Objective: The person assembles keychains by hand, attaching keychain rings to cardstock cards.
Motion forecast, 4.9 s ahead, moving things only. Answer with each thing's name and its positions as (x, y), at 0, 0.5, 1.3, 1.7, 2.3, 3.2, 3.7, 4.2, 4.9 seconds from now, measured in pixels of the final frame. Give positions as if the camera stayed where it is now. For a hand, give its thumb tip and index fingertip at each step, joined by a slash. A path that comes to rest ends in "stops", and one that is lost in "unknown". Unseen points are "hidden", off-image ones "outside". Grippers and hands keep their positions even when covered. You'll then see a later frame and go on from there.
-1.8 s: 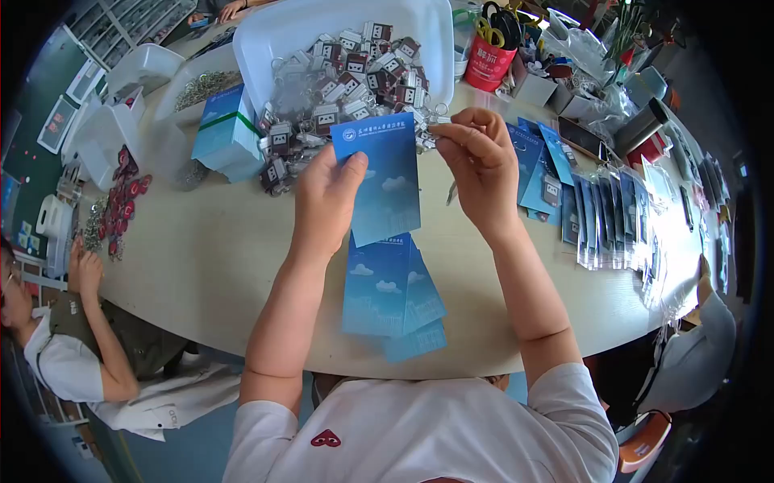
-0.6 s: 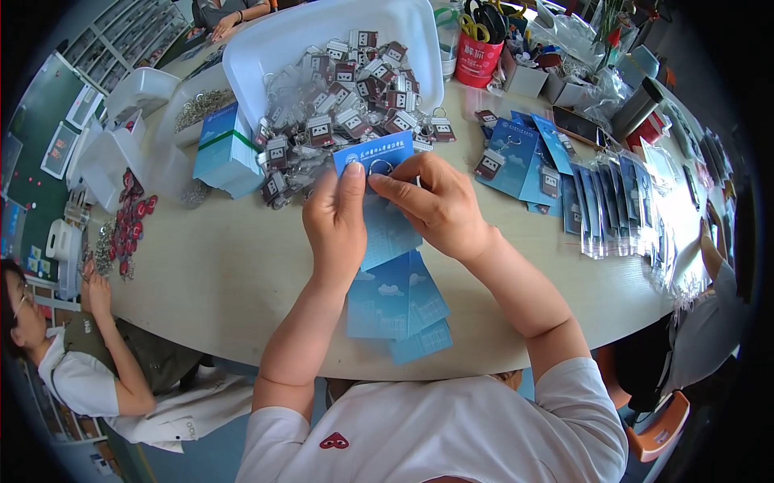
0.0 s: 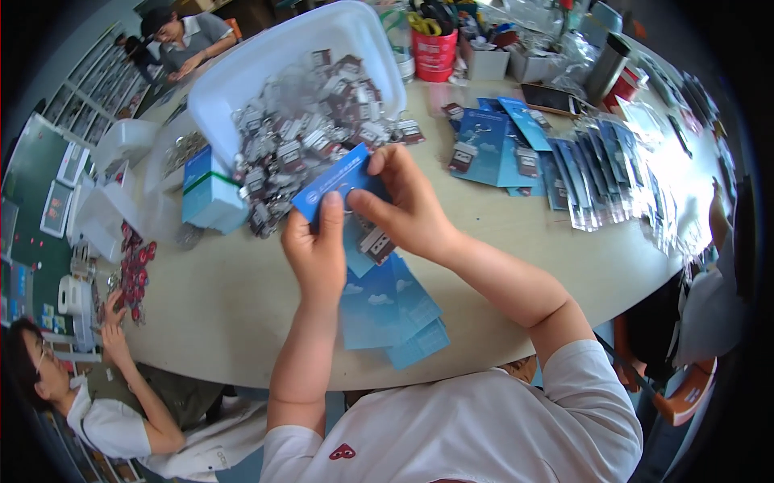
blue cloud-print card: (351, 208) (499, 110) (499, 105) (478, 102) (486, 101) (480, 97) (476, 104) stops
brown and white keychain: (377, 243) (487, 130) (484, 109) hidden hidden hidden hidden (449, 114) (449, 114)
blue cloud-print card: (480, 147) (480, 147) (480, 147) (502, 161) (487, 162) (517, 162) (530, 136) (424, 191) (415, 214)
brown and white keychain: (462, 157) (462, 157) (462, 157) (482, 167) (476, 190) (479, 188) (520, 170) (428, 233) (475, 216)
left hand: (323, 195)/(330, 188) (362, 205)/(357, 194) (488, 150)/(499, 117) (467, 131)/(472, 99) (460, 131)/(465, 91) (480, 137)/(483, 101) (502, 156)/(501, 117) (411, 170)/(430, 151) (397, 194)/(411, 184)
right hand: (351, 199)/(372, 173) (498, 94)/(511, 77) (544, 136)/(543, 136) (510, 158)/(520, 150) (495, 175)/(499, 156) (531, 156)/(529, 153) (560, 135)/(552, 130) (446, 189)/(459, 163) (478, 128)/(467, 139)

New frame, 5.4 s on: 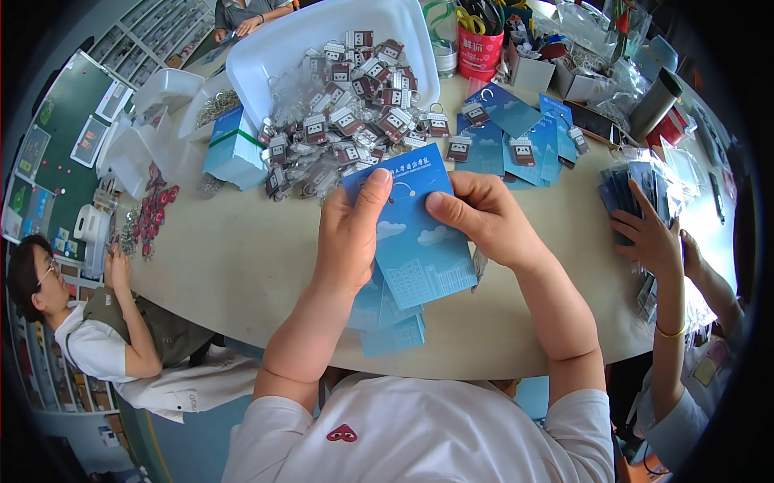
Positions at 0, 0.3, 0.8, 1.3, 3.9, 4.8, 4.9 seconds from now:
blue cloud-print card: (414, 227) (418, 236) (286, 272) (248, 306) (270, 257) stops
brown and white keychain: (480, 262) (485, 264) (499, 246) hidden hidden (392, 249) (376, 251)
blue cloud-print card: hidden hidden hidden hidden (352, 225) (341, 199) (341, 199)
left hand: (376, 171)/(395, 182) (405, 188)/(413, 196) (325, 198)/(337, 188) (267, 251)/(271, 236) (341, 185)/(342, 189) (327, 169)/(329, 170) (317, 167)/(323, 169)
right hand: (429, 196)/(420, 211) (437, 207)/(429, 217) (466, 177)/(454, 175) (459, 157)/(490, 167) (391, 193)/(383, 178) (372, 219)/(362, 199) (371, 217)/(365, 200)

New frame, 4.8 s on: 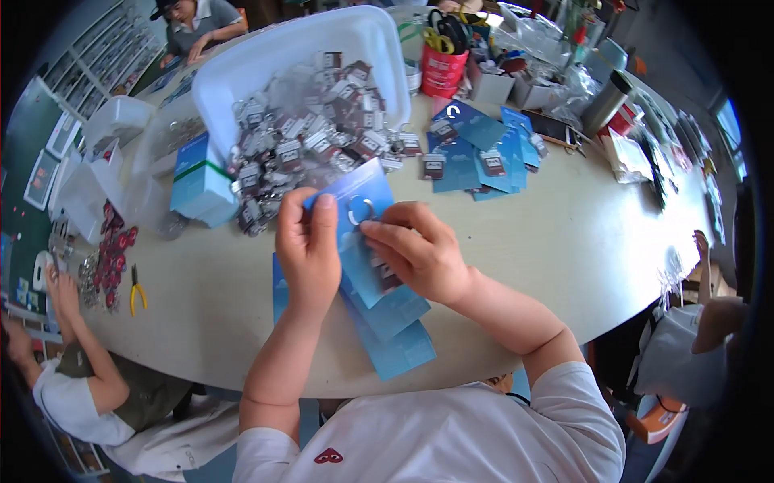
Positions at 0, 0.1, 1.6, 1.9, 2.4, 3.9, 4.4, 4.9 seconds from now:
brown and white keychain: (387, 273) (373, 278) (511, 171) (511, 171) (511, 171) (511, 171) hidden hidden
blue cloud-print card: (360, 232) (365, 232) (522, 186) stops
blue cloud-print card: (397, 312) (397, 312) (367, 283) (371, 282) (372, 278) (336, 228) (489, 148) (500, 156)
brown and white keychain: hidden hidden (408, 143) (408, 152) (437, 143) (343, 264) (438, 206) (502, 167)
blue cloud-print card: hidden hidden hidden hidden hidden (385, 295) (360, 236) (340, 207)
left hand: (326, 200)/(326, 201) (313, 198)/(317, 200) (345, 263)/(338, 251) (348, 254)/(344, 242) (351, 246)/(340, 251) (309, 206)/(304, 206) (339, 230)/(301, 219) (312, 197)/(310, 191)
right hand: (375, 246)/(367, 229) (375, 245)/(371, 229) (413, 125)/(412, 123) (412, 135)/(414, 134) (453, 109)/(440, 113) (352, 223)/(382, 212) (478, 121)/(484, 118) (410, 120)/(408, 124)

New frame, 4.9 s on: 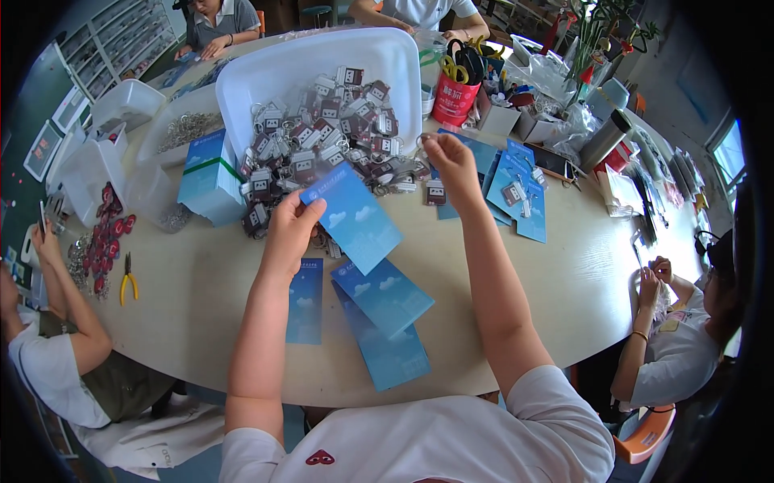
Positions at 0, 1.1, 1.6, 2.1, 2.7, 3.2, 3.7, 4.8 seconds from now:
blue cloud-print card: (352, 219) (351, 233) (329, 214) (502, 151) (516, 167) stops
brown and white keychain: (417, 167) hidden (375, 218) (498, 180) (542, 180) stops
blue cloud-print card: (387, 296) (387, 296) (387, 296) (383, 283) (384, 278) (379, 270) (383, 271) (369, 246)
brown and white keychain: hidden hidden (440, 209) (440, 209) (440, 209) (472, 229) (455, 214) hidden
left hand: (326, 206)/(323, 200) (323, 205)/(330, 190) (296, 197)/(303, 185) (354, 256)/(309, 275) (354, 251)/(332, 260) (352, 233)/(347, 232) (353, 226)/(346, 230) (334, 204)/(334, 213)
right hand: (426, 143)/(423, 147) (339, 230)/(367, 208) (340, 216)/(367, 212) (491, 144)/(498, 131) (475, 202)/(474, 191) (477, 207)/(488, 199) (471, 182)/(472, 188) (359, 232)/(375, 200)

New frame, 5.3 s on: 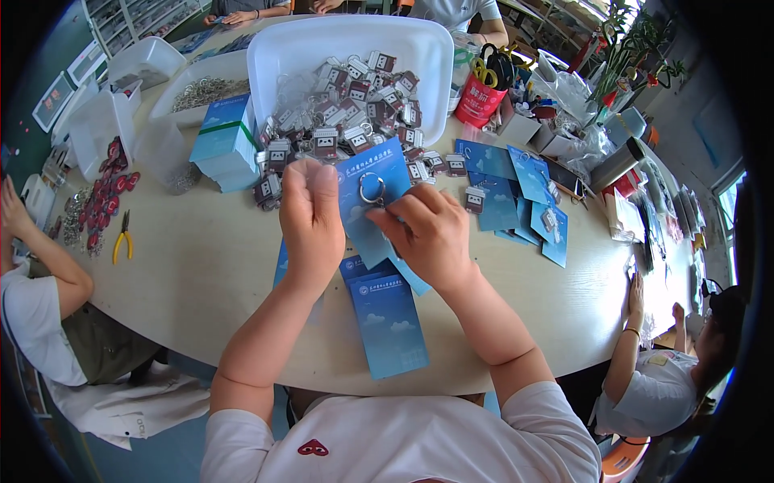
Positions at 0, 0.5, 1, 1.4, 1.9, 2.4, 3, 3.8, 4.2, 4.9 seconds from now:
blue cloud-print card: (374, 203) (388, 213) (556, 226) stops
brown and white keychain: hidden (372, 254) (498, 250) (550, 247) stops
blue cloud-print card: hidden (424, 268) (411, 236) (383, 253) (407, 241) (406, 227) (354, 194) (347, 189) (362, 197) (368, 193)
brown and white keychain: hidden hidden hidden hidden hidden hidden (416, 171) (425, 168) (410, 187) (375, 230)
left hand: (327, 169)/(328, 177) (348, 178)/(344, 180) (382, 230)/(356, 210) (354, 213)/(350, 212) (367, 228)/(358, 218) (357, 211)/(347, 202) (329, 171)/(334, 169) (331, 170)/(334, 164) (347, 177)/(353, 170) (334, 173)/(343, 168)
right hand: (377, 215)/(394, 214) (397, 194)/(428, 185) (487, 186)/(489, 185) (431, 186)/(433, 173) (431, 196)/(438, 194) (410, 194)/(411, 192) (431, 160)/(431, 157) (437, 144)/(438, 148) (365, 184)/(372, 179) (361, 192)/(372, 188)

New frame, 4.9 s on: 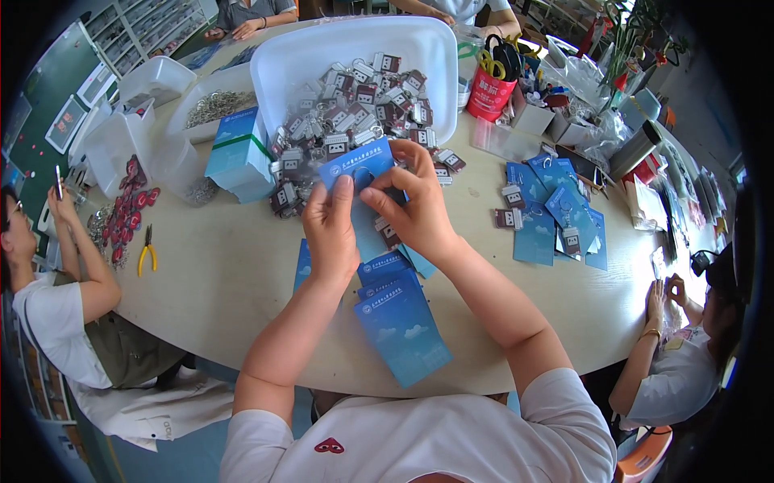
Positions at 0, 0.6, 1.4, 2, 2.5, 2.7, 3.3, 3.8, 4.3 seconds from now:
blue cloud-print card: (366, 199) (535, 189) stops
brown and white keychain: (388, 231) (462, 215) (526, 202) stops
blue cloud-print card: (422, 258) (422, 258) (412, 222) (345, 169) (368, 197) (368, 205) (364, 207) (368, 217) (370, 216)
brown and white keychain: hidden hidden hidden (440, 173) (453, 191) (450, 197) (408, 201) (403, 212) (399, 218)
left hand: (342, 178)/(351, 172) (390, 224)/(376, 223) (378, 207)/(373, 196) (306, 161)/(313, 156) (343, 176)/(350, 171) (353, 181)/(361, 177) (360, 182)/(368, 179) (374, 188)/(380, 180) (361, 182)/(374, 180)
right hand: (370, 195)/(380, 190) (474, 168)/(489, 169) (419, 181)/(422, 187) (451, 158)/(452, 143) (449, 170)/(457, 164) (449, 168)/(455, 169) (406, 163)/(396, 154) (395, 179)/(391, 170) (392, 189)/(388, 181)

